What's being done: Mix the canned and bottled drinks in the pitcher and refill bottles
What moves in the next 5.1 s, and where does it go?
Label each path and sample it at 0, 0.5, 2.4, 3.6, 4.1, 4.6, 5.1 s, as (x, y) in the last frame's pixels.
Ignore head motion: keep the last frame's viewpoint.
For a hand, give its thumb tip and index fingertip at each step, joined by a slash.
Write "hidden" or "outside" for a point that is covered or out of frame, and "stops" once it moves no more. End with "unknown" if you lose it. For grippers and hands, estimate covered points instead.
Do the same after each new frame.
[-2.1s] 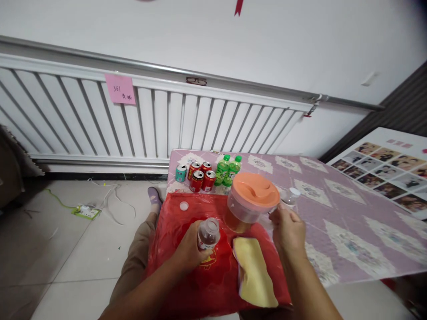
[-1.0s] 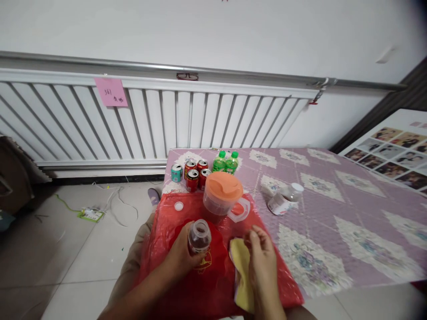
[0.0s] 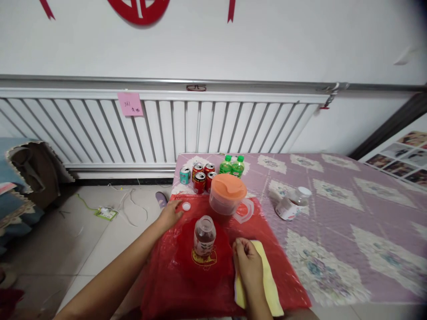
white bottle cap: (186, 206) (188, 203) (196, 280) (208, 219) stops
right hand: (237, 240)/(235, 242) (240, 238)/(238, 241) (191, 302)/(191, 268) (208, 225)/(203, 210) (204, 227)/(194, 216) (202, 227)/(204, 221) (201, 225)/(207, 205)

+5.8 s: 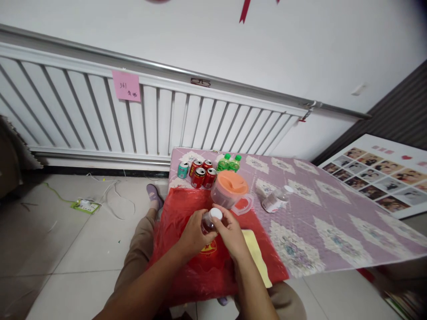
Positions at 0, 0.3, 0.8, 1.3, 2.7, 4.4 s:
yellow cloth: (254, 257) (254, 257) (254, 257) (254, 257) (254, 257) (219, 217)
right hand: (213, 216)/(214, 206) (209, 217)/(217, 204) (212, 216)/(214, 207) (213, 217)/(213, 207) (254, 252)/(250, 244) (225, 232)/(216, 212)

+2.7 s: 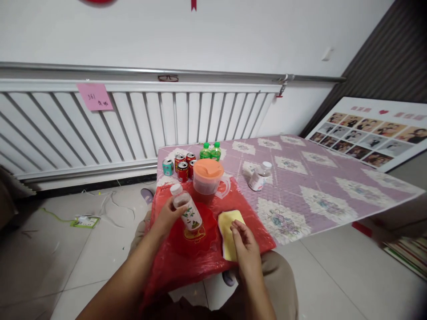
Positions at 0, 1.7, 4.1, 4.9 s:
yellow cloth: (231, 234) (187, 199) (191, 207) (193, 214)
right hand: (234, 227)/(233, 222) (198, 214)/(188, 197) (195, 206)/(196, 192) (196, 211)/(204, 198)

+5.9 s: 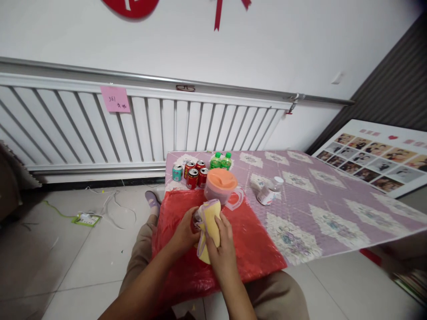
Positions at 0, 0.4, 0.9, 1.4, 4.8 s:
yellow cloth: (209, 228) (220, 234) (211, 234) (211, 230) (209, 229)
right hand: (211, 232)/(213, 216) (221, 228)/(223, 221) (212, 228)/(214, 218) (211, 230)/(217, 215) (209, 226)/(215, 213)

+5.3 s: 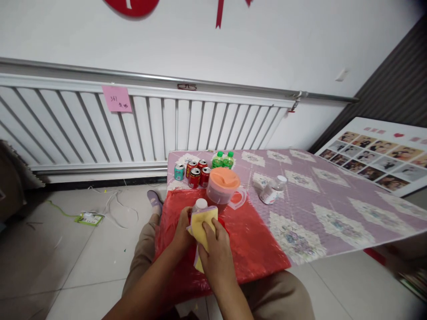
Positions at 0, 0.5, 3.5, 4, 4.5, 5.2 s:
yellow cloth: (204, 231) (217, 245) (193, 244) (206, 236) (212, 228) (242, 244)
right hand: (205, 241)/(202, 223) (215, 243)/(215, 225) (201, 257)/(192, 231) (211, 243)/(204, 219) (214, 231)/(213, 213) (242, 243)/(244, 231)

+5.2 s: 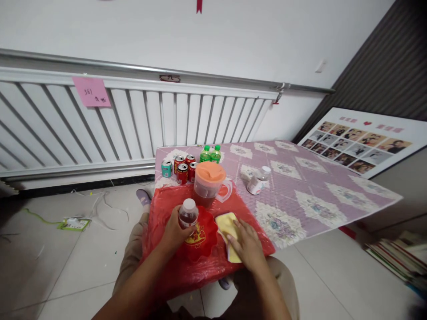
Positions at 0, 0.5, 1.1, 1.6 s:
clear plastic bottle with white label: (187, 218) (187, 218) (199, 220) (250, 218)
white bottle cap: (189, 205) (184, 201) (198, 204) (270, 201)
yellow cloth: (229, 235) (232, 235) (242, 236) (242, 236)
left hand: (194, 226)/(184, 207) (192, 220)/(183, 206) (203, 231)/(196, 207) (178, 217)/(175, 208)
right hand: (229, 234)/(232, 222) (233, 232)/(237, 219) (198, 231)/(202, 208) (239, 221)/(247, 211)

